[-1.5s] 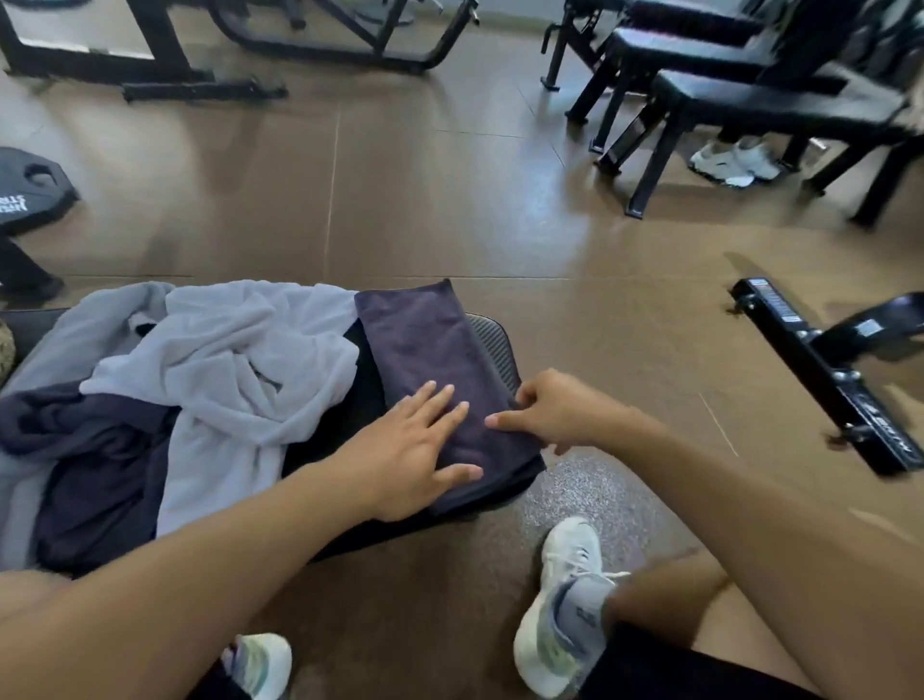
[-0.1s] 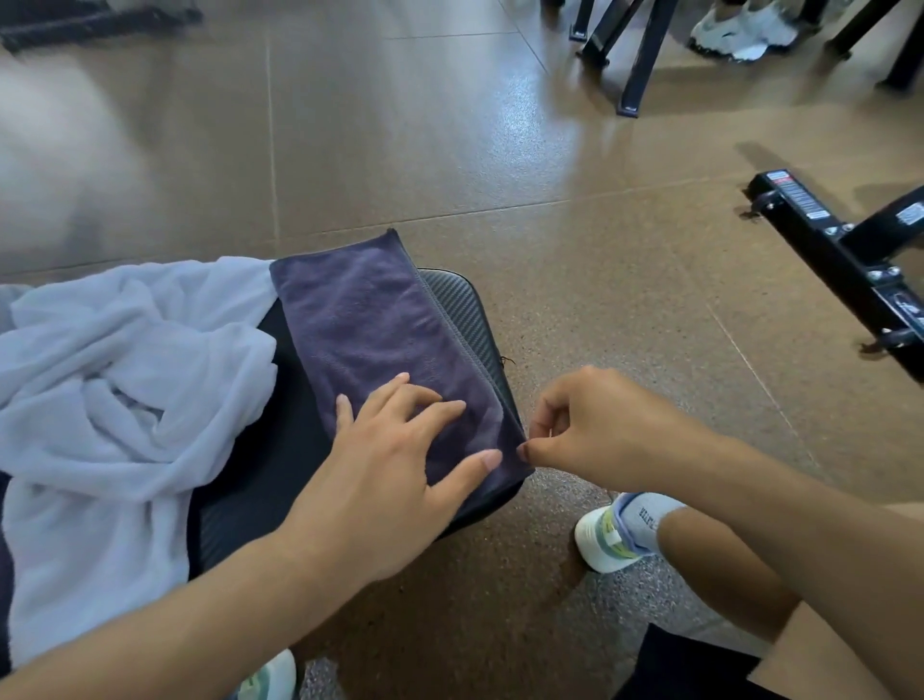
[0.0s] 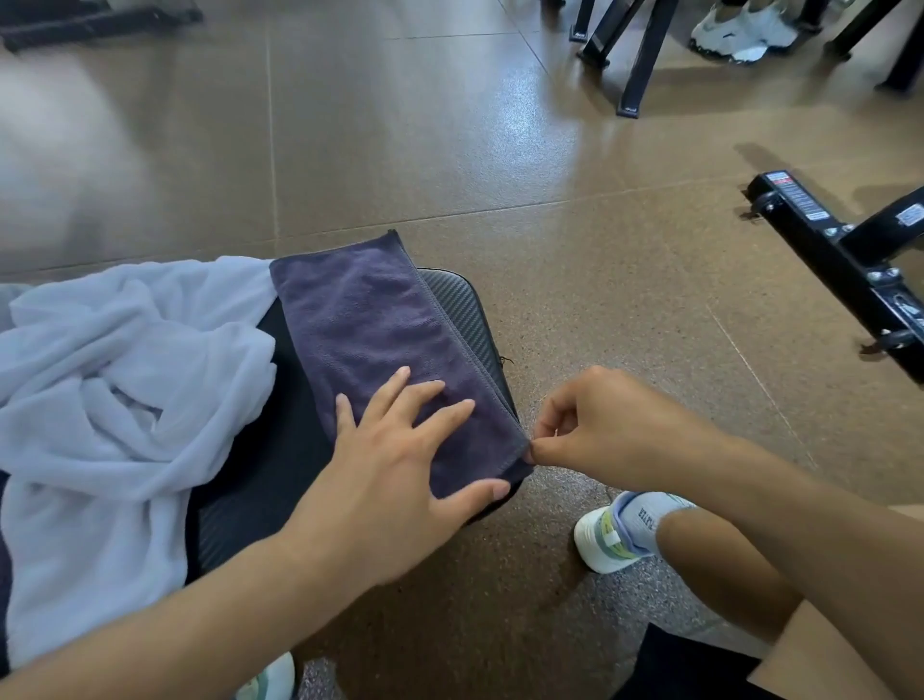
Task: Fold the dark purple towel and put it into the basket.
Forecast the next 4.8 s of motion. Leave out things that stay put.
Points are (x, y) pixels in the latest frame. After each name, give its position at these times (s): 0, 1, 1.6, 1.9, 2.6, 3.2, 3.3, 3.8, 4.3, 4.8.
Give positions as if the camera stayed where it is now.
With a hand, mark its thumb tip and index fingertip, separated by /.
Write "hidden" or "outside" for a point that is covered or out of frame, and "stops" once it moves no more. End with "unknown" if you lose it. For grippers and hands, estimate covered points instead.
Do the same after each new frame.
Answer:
dark purple towel: (393, 354) (396, 362) (412, 367) (418, 373) (417, 374) (400, 378) (403, 378) (395, 363) (420, 412) (411, 396)
left hand: (504, 475)/(477, 388) (451, 406)/(458, 337) (459, 397)/(438, 312) (452, 392)/(410, 306) (464, 403)/(414, 294) (460, 417)/(438, 328) (469, 421)/(434, 309) (452, 532)/(473, 392) (394, 457)/(407, 447) (337, 339)/(336, 337)
right hand: (521, 449)/(538, 447) (497, 415)/(503, 449) (499, 452)/(524, 473) (503, 451)/(531, 464) (492, 438)/(538, 469) (474, 464)/(516, 467) (480, 445)/(511, 449) (505, 466)/(479, 419) (474, 366)/(483, 370) (433, 320)/(453, 323)

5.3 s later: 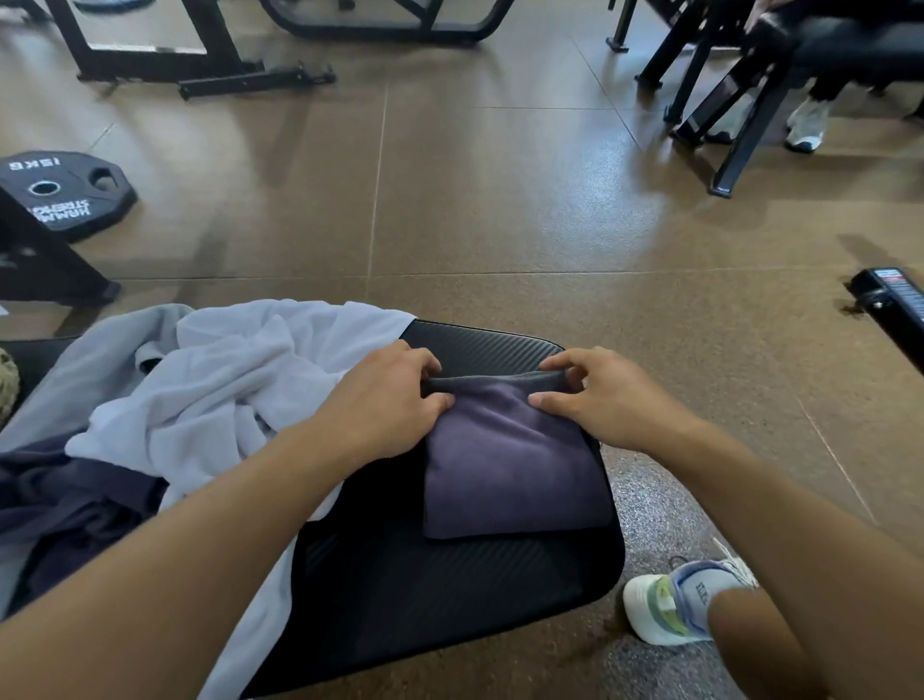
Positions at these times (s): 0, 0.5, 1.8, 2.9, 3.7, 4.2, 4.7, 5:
dark purple towel: (513, 462) (524, 488) (531, 459) (528, 469) (521, 491) (508, 457) (499, 464) (501, 462)
left hand: (451, 393)/(441, 372) (478, 438)/(465, 399) (499, 446)/(465, 438) (498, 458)/(488, 428) (502, 464)/(481, 461) (490, 410)/(491, 358) (476, 445)/(466, 374) (487, 430)/(472, 365)
right hand: (528, 396)/(537, 369) (542, 435)/(535, 387) (569, 465)/(574, 439) (549, 501)/(533, 421) (534, 465)/(528, 454) (529, 434)/(518, 387) (516, 458)/(520, 401) (518, 460)/(515, 394)

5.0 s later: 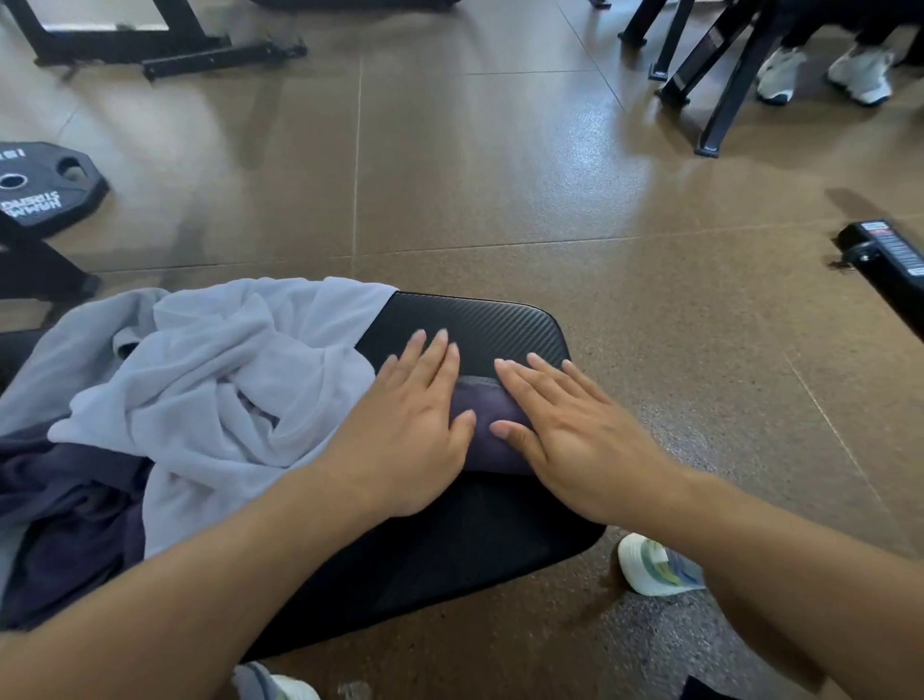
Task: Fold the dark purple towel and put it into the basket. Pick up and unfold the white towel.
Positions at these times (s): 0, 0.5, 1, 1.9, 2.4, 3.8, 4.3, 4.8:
dark purple towel: (485, 424) (494, 441) (495, 440) outside outside outside stops
white towel: (219, 397) (219, 397) (219, 397) (219, 397) (219, 397) (224, 398) (261, 349) (399, 452)
left hand: (470, 394)/(453, 333) (464, 419)/(462, 370) (456, 422)/(476, 342) outside outside outside (183, 373)/(126, 300) (315, 431)/(291, 426)
right hand: (501, 421)/(498, 358) (493, 400)/(484, 362) (480, 416)/(468, 372) outside outside (190, 384)/(184, 346) (238, 258)/(234, 281) (452, 424)/(435, 430)

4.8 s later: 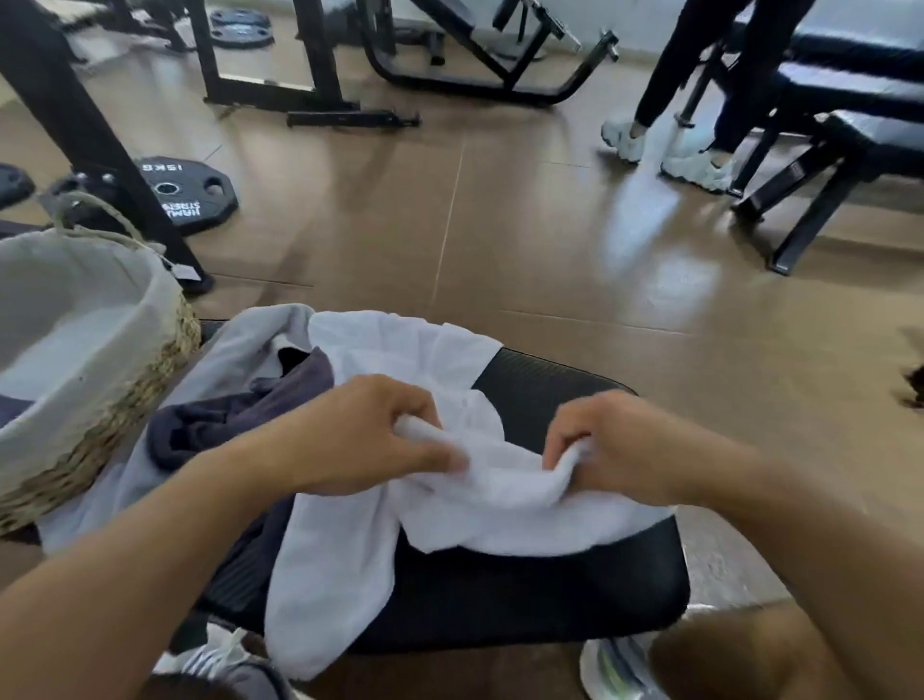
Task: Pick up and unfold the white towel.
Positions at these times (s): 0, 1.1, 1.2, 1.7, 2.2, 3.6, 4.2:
white towel: (498, 491) (504, 492) (504, 450) (489, 456) (483, 510) (481, 510) (522, 522)
left hand: (463, 455)/(434, 446) (507, 436)/(475, 427) (493, 462)/(455, 440) (372, 401)/(396, 410) (396, 474)/(347, 455) (488, 389)/(500, 387) (518, 402)/(518, 443)
right hand: (563, 475)/(550, 478) (499, 453)/(500, 443) (535, 395)/(535, 396) (579, 370)/(579, 374) (580, 369)/(615, 355) (527, 451)/(500, 382) (535, 420)/(542, 415)

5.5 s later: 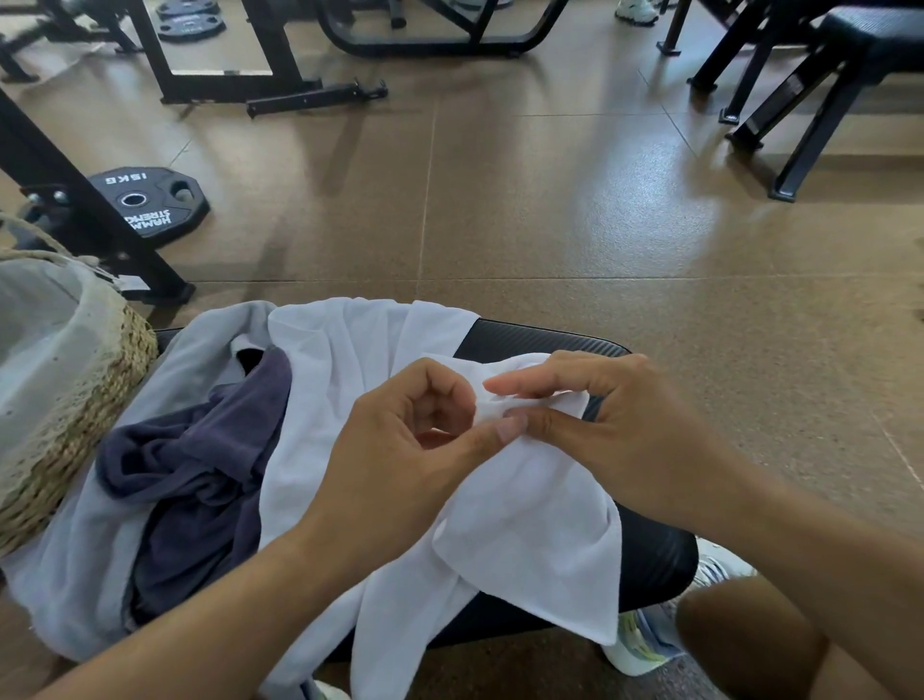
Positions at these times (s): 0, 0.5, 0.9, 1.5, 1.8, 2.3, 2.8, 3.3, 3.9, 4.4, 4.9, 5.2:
white towel: (513, 520) (513, 520) (511, 525) (513, 507) (527, 533) (513, 539) (510, 542) (506, 519) (495, 508) (488, 501) (485, 509) (482, 507)
left hand: (520, 422)/(482, 417) (527, 422)/(484, 427) (521, 445)/(484, 436) (490, 466)/(464, 466) (490, 554)/(472, 538) (453, 471)/(470, 465) (456, 494)/(467, 485) (420, 437)/(426, 440) (374, 386)/(383, 387) (360, 386)/(368, 389) (365, 398)/(376, 401) (346, 396)/(357, 403)
right hand: (509, 417)/(487, 386) (509, 427)/(484, 390) (496, 434)/(494, 426) (567, 373)/(516, 356) (530, 402)/(570, 401) (555, 415)/(566, 418) (531, 426)/(538, 402) (558, 368)/(575, 368) (616, 366)/(627, 356) (637, 363)/(634, 345) (601, 348)/(601, 353) (610, 373)/(607, 351)

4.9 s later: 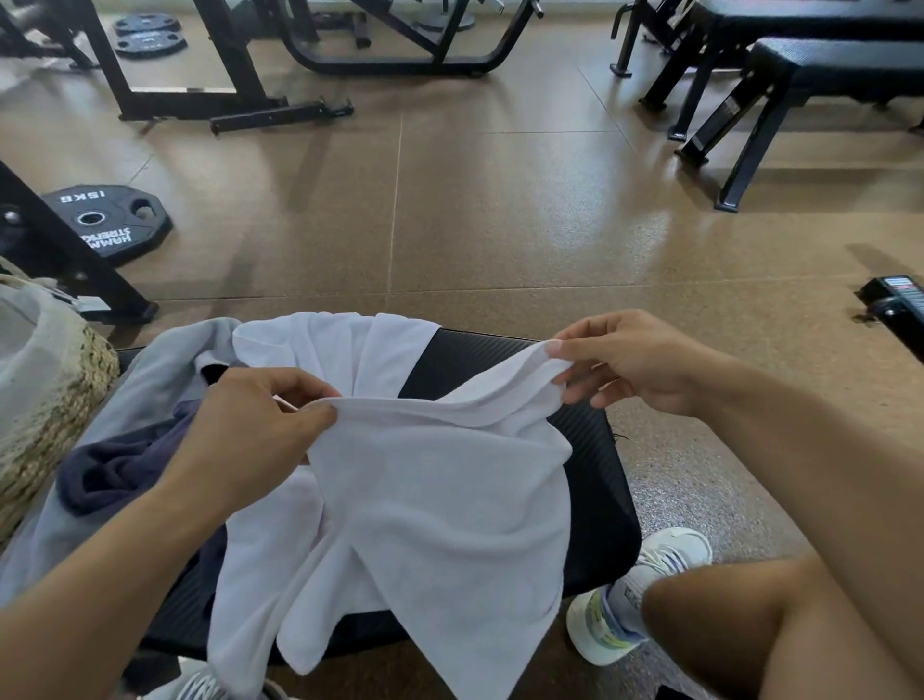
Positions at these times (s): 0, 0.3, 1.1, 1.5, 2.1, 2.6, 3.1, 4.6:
white towel: (445, 505) (442, 503) (481, 431) (446, 452) (452, 481) (449, 484) (433, 505) (471, 471)
left hand: (328, 406)/(338, 407) (310, 405)/(320, 410) (322, 312)/(330, 342) (268, 329)/(260, 349) (308, 458)/(265, 437) (321, 449)/(287, 442) (218, 420)/(132, 424) (335, 329)/(325, 327)
right hand: (547, 351)/(549, 356) (556, 374)/(554, 354) (611, 257)/(603, 277) (625, 328)/(617, 325) (633, 333)/(629, 347) (601, 362)/(587, 347) (697, 279)/(689, 255) (555, 302)/(553, 296)

